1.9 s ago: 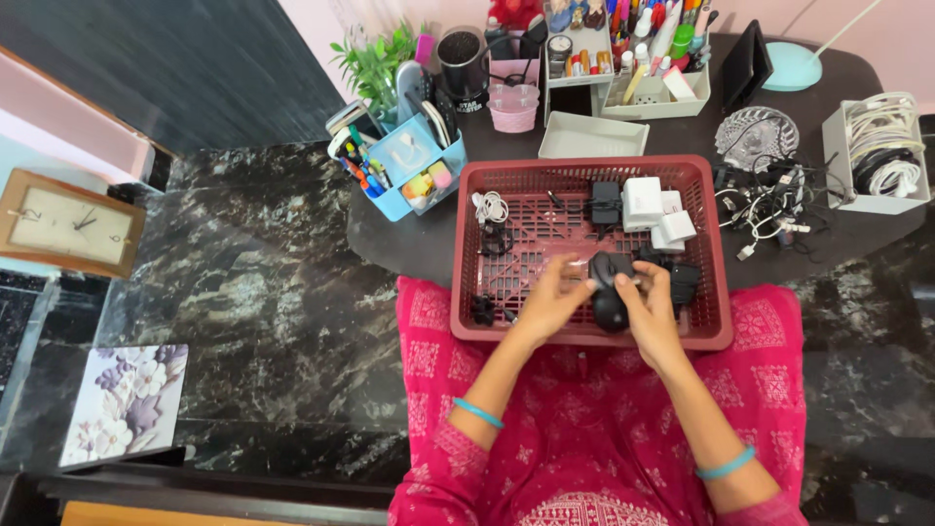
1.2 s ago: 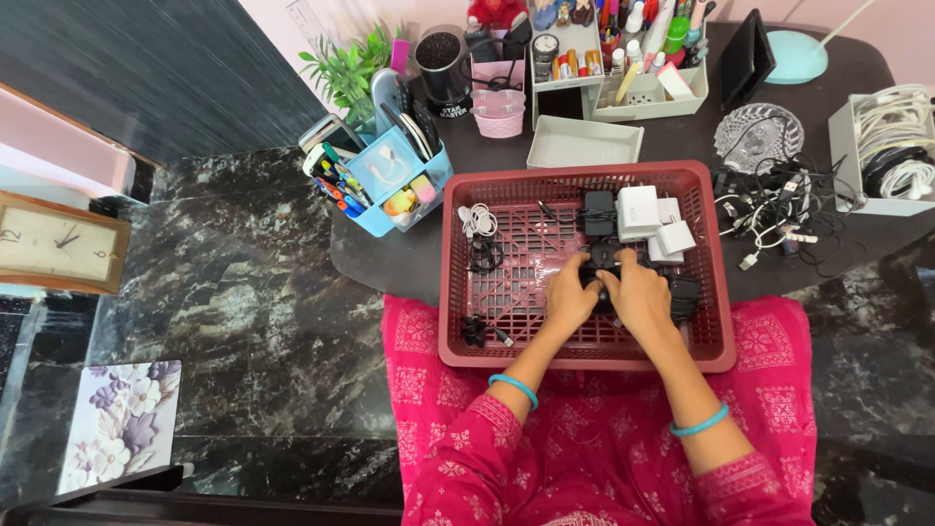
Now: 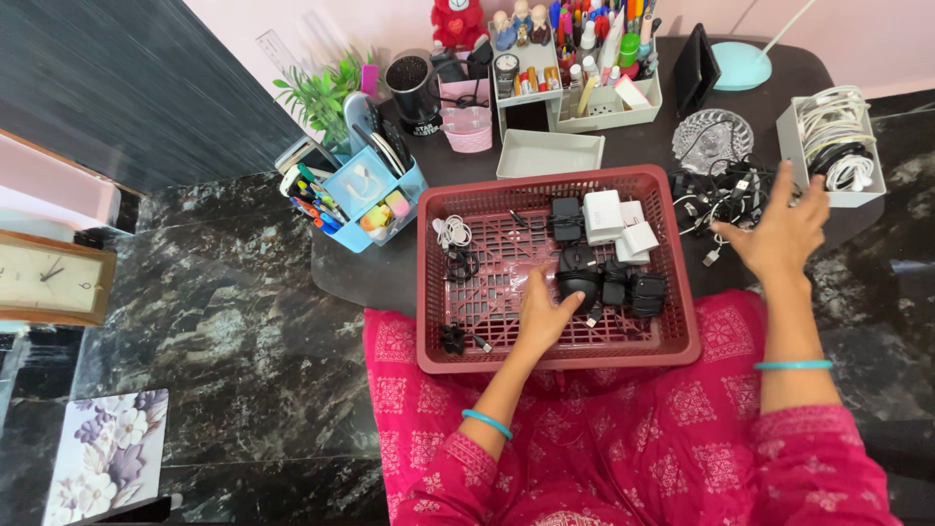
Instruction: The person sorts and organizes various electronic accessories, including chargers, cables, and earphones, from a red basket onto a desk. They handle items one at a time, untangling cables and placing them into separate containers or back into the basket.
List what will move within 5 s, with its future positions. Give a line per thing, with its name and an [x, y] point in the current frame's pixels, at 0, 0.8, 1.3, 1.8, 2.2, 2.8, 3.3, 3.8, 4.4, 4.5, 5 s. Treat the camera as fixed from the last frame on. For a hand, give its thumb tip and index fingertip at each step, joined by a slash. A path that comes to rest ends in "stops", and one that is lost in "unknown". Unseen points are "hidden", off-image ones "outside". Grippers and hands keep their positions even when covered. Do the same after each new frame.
white cable with round charging puck: [711, 222] [736, 211] [695, 219] [684, 208] [686, 227] [717, 131] [662, 65] [468, 79] [276, 178] [244, 203] [498, 312]
tangled bunch of black cables: [719, 200] [746, 183] [728, 198] [730, 199] [720, 202] [715, 216] [717, 211] [716, 227] [730, 229] stops
left hand: [580, 294]/[548, 264] [729, 217]/[725, 179] [690, 185]/[681, 179] [660, 171]/[660, 171] [692, 183]/[689, 170] [707, 79]/[719, 73] [603, 1]/outside [354, 26]/outside [158, 130]/[166, 88] [111, 172]/[115, 131] [375, 311]/[387, 262]
right hand: [719, 234]/[787, 171] [754, 168]/[771, 118] [793, 151]/[793, 135] [794, 156]/[813, 140] [711, 222]/[724, 181] [715, 209]/[731, 182] [735, 200]/[743, 156] [693, 210]/[692, 205] [801, 161]/[792, 171] [773, 187]/[790, 180] [593, 333]/[588, 285]

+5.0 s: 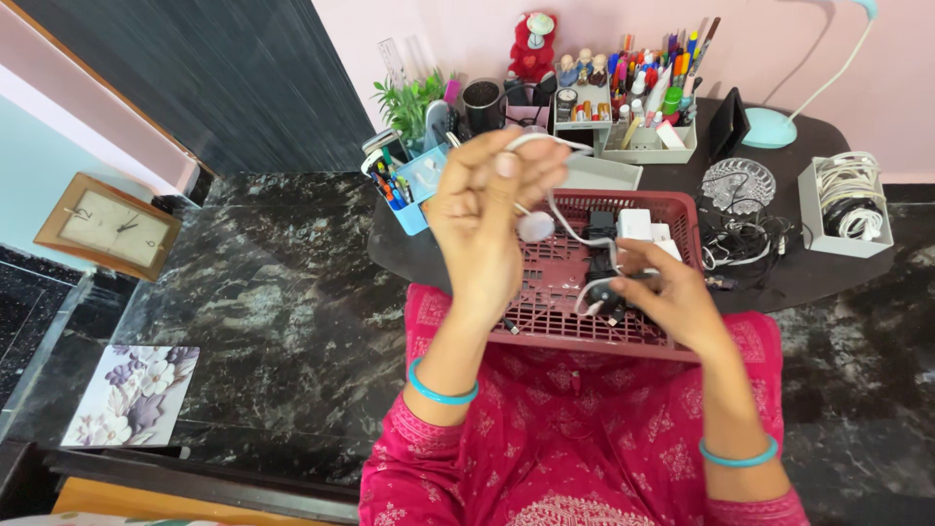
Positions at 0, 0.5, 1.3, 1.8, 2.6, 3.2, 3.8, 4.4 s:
white cable with round charging puck: [562, 212] [609, 253] [648, 352] [538, 405] [622, 459] [560, 429] [497, 368] [570, 436]
left hand: [505, 156]/[516, 130] [527, 291]/[544, 264] [591, 427]/[606, 440] [418, 453]/[451, 476] [563, 514]/outside [551, 417]/[556, 431] [459, 357]/[483, 357] [552, 419]/[563, 455]
right hand: [618, 285]/[618, 249] [745, 273]/[720, 292] [683, 346]/[666, 313] [607, 390]/[617, 378] [684, 389]/[683, 381] [630, 451]/[625, 434] [557, 444]/[556, 433] [581, 419]/[571, 406]

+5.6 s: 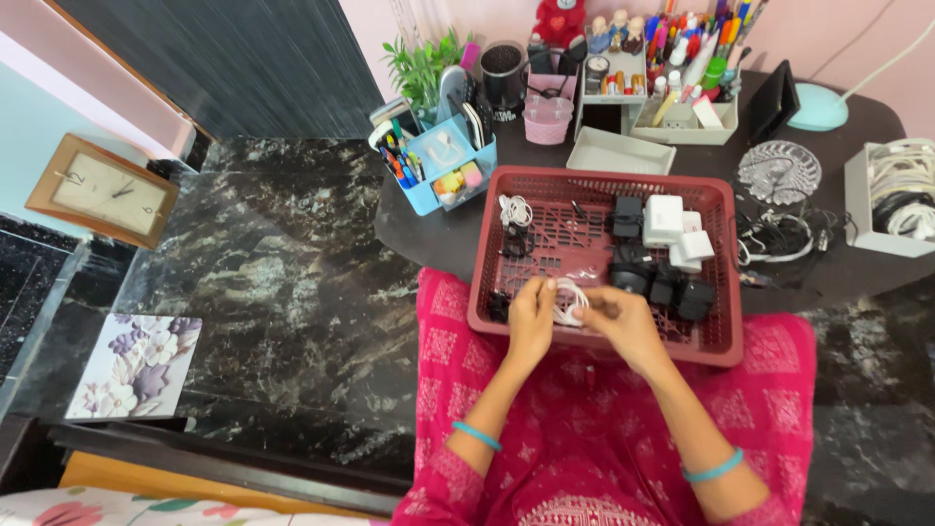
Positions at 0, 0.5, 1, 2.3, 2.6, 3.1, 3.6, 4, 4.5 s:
white cable with round charging puck: [568, 301] [547, 218] [546, 215] [547, 217] [545, 216] [544, 215] [543, 214] [544, 215] [551, 217]
left hand: [550, 284]/[552, 291] [545, 235]/[529, 220] [546, 239]/[530, 216] [548, 247]/[545, 219] [541, 237]/[545, 227] [541, 241]/[545, 235] [547, 227]/[542, 216] [542, 231]/[539, 217] [543, 237]/[539, 211]
right hand: [579, 314]/[577, 302] [555, 223]/[565, 220] [558, 220]/[563, 216] [562, 237]/[568, 217] [563, 230]/[563, 223] [556, 218]/[557, 218] [560, 222]/[557, 209] [556, 233]/[549, 216] [556, 241]/[554, 217]

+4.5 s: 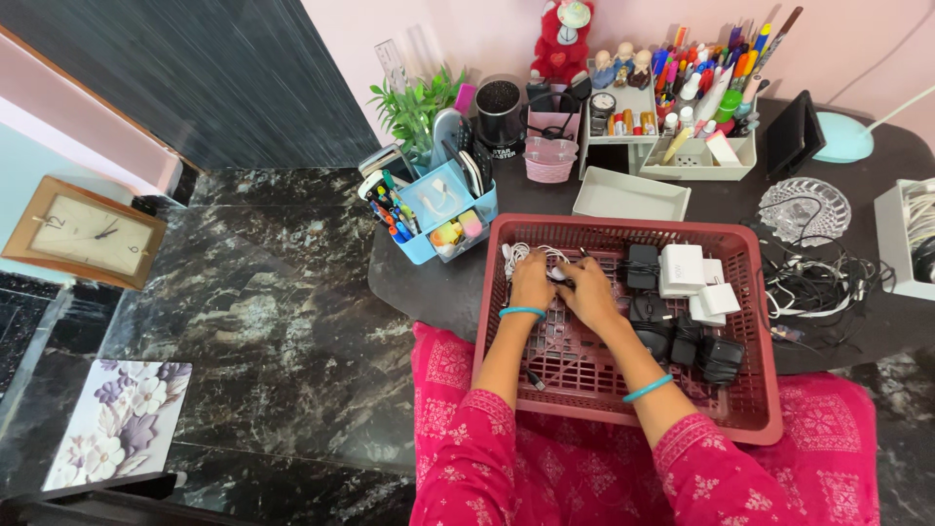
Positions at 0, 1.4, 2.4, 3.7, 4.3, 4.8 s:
short light grey USB cable: [808, 310] [808, 310] [819, 299] [717, 291] [645, 297] [621, 308]
left hand: [548, 284]/[541, 255] [673, 376]/[647, 343] [813, 314]/[823, 289] [706, 296]/[714, 281] [664, 305]/[662, 291] [624, 324]/[623, 310]
right hand: [563, 290]/[559, 263] [825, 286]/[860, 289] [861, 269]/[853, 259] [792, 306]/[816, 270] [804, 293]/[859, 270] [654, 357]/[645, 320]

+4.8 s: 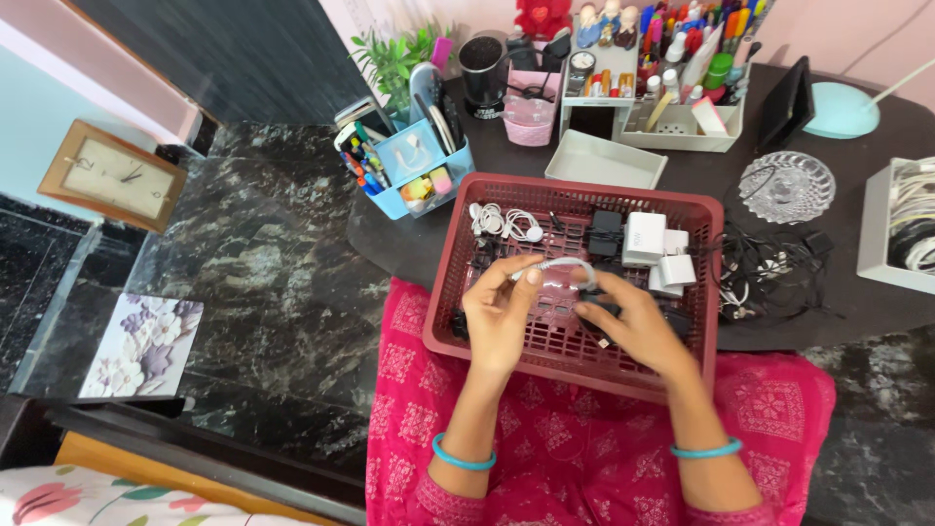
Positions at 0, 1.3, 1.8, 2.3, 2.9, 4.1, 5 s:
tangled bunch of black cables: [767, 272] [767, 272] [767, 272] [767, 272] [767, 272] [762, 258] [792, 241]
short light grey USB cable: [558, 264] [518, 316] [551, 280] [525, 276] [521, 267] stops
keys with black fob: hidden hidden hidden hidden hidden [766, 303] [804, 280]
left hand: [534, 274]/[538, 261] [480, 305]/[480, 302] [549, 311]/[542, 301] [521, 302]/[512, 295] [516, 291]/[508, 291] [751, 330]/[750, 306] [793, 291]/[790, 273]
right hand: [581, 312]/[579, 276] [563, 339]/[552, 321] [558, 302]/[567, 288] [530, 315]/[536, 282] [525, 308]/[537, 273] [771, 291]/[768, 281] [859, 292]/[879, 269]

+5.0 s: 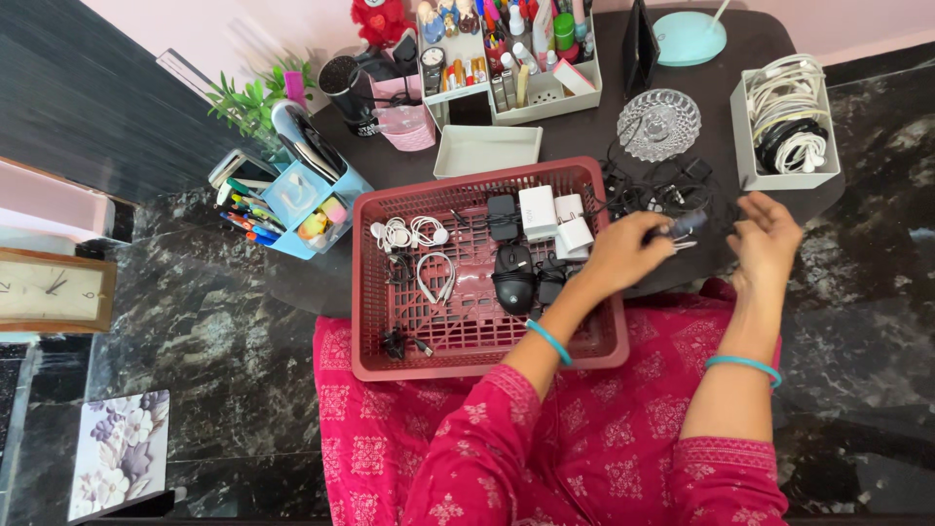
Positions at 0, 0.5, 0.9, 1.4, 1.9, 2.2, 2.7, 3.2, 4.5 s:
keys with black fob: [678, 231] [654, 202] [653, 221] [736, 233] [711, 234] [625, 277] [546, 231] [521, 103] [528, 71]
left hand: [669, 244]/[666, 227] [637, 179]/[650, 200] [621, 192]/[643, 206] [602, 200]/[613, 226] [649, 271]/[596, 201] [624, 310]/[626, 241] [543, 238]/[550, 226] [531, 113]/[524, 82] [537, 92]/[538, 71]
right hand: [742, 224]/[753, 197] [651, 241]/[663, 215] [659, 236]/[655, 238] [771, 219]/[723, 231] [731, 225]/[704, 223] [621, 295]/[615, 293] [580, 227]/[574, 213] [573, 193]/[570, 174] [567, 193]/[562, 172]

